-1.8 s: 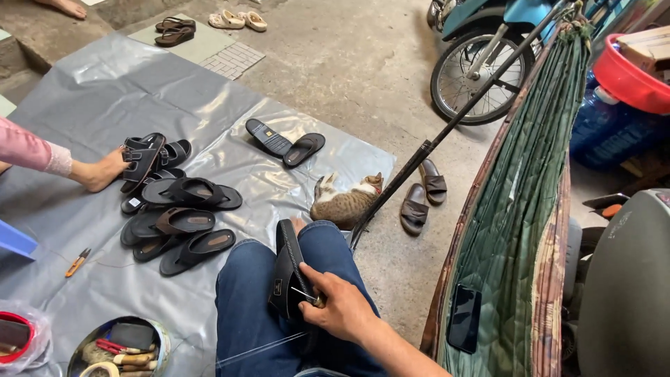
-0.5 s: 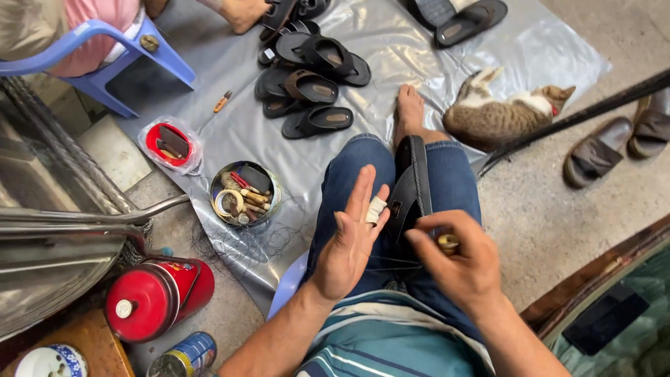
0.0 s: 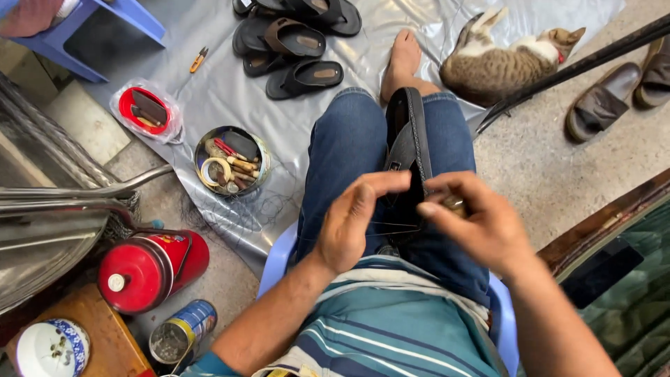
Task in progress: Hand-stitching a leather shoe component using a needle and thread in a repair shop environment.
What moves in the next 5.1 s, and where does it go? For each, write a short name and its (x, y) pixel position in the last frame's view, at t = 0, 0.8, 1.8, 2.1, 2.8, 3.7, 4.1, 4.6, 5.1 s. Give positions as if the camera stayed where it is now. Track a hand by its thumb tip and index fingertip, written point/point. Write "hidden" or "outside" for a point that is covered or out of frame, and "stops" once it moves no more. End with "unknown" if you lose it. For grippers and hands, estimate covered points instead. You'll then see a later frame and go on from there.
wooden-handled stitching awl: (452, 204) (433, 227) hidden hidden hidden (440, 227) (434, 224) (458, 230) (483, 236)
thin stitching thread: (396, 226) (334, 223) (333, 222) (333, 223) (333, 222) (403, 233) (412, 220) (414, 220) (435, 221)
left hand: (366, 187)/(407, 176) (416, 230)/(412, 221) (425, 225)/(426, 217) (428, 223)/(429, 218) (421, 221)/(423, 215) (382, 253)/(375, 251) (406, 219)/(411, 213) (412, 229)/(422, 207) (404, 220)/(423, 198)
right hand: (428, 211)/(430, 183) (446, 240)/(433, 227) (459, 231)/(439, 217) (462, 232)/(440, 216) (447, 220)/(434, 215) (441, 230)/(440, 221) (442, 230)/(431, 217) (438, 230)/(427, 217) (462, 248)/(451, 212)

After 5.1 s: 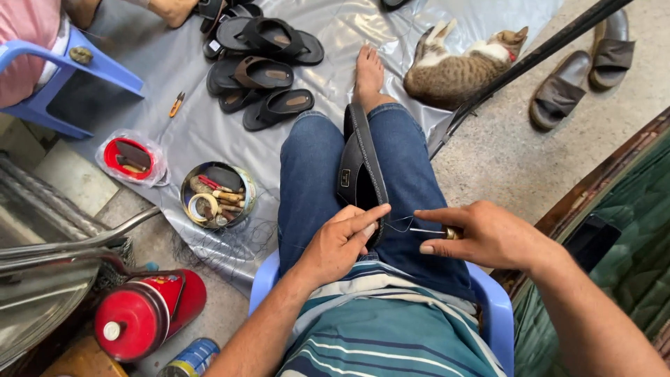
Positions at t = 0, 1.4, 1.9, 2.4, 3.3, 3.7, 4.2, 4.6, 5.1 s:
wooden-handled stitching awl: (445, 232) hidden (415, 227) (417, 226) (400, 224) (393, 223) hidden hidden hidden
thin stitching thread: (399, 224) (399, 216) (375, 226) (378, 227) (327, 211) (313, 218) (297, 226) (298, 231) (302, 231)
left hand: (369, 227)/(384, 204) (346, 221)/(357, 218) (346, 246)/(356, 243) (372, 244)/(370, 215) (195, 181)/(200, 174) (352, 232)/(364, 217) (377, 231)/(377, 225) (380, 230)/(382, 224) (388, 227)/(389, 221)

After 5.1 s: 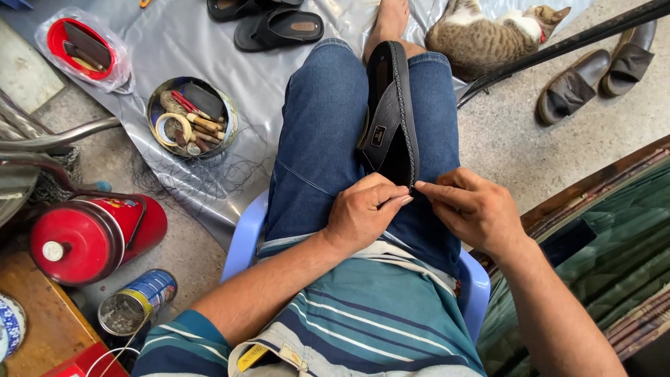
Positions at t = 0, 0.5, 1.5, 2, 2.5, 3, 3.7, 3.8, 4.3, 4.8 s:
wooden-handled stitching awl: hidden hidden hidden (454, 200) (456, 201) (448, 198) (436, 194) (443, 193) (448, 197) (449, 211)
thin stitching thread: (309, 181) (305, 179) (304, 178) (424, 188) (399, 187) (384, 180) (397, 186) (398, 188) (400, 188) (407, 202)
left hand: (407, 194)/(410, 188) (406, 195)/(410, 187) (395, 193)/(402, 170) (398, 188)/(420, 166) (377, 204)/(391, 172) (374, 178)/(378, 162) (366, 200)/(372, 192) (370, 209)/(377, 207) (395, 203)/(392, 173) (398, 203)/(406, 174)
right hand: (436, 198)/(419, 186) (429, 195)/(419, 187) (426, 200)/(413, 187) (462, 212)/(446, 177) (427, 208)/(421, 204) (398, 187)/(396, 177) (419, 191)/(422, 171) (416, 188)/(416, 180) (419, 188)/(414, 182) (417, 209)/(414, 210)

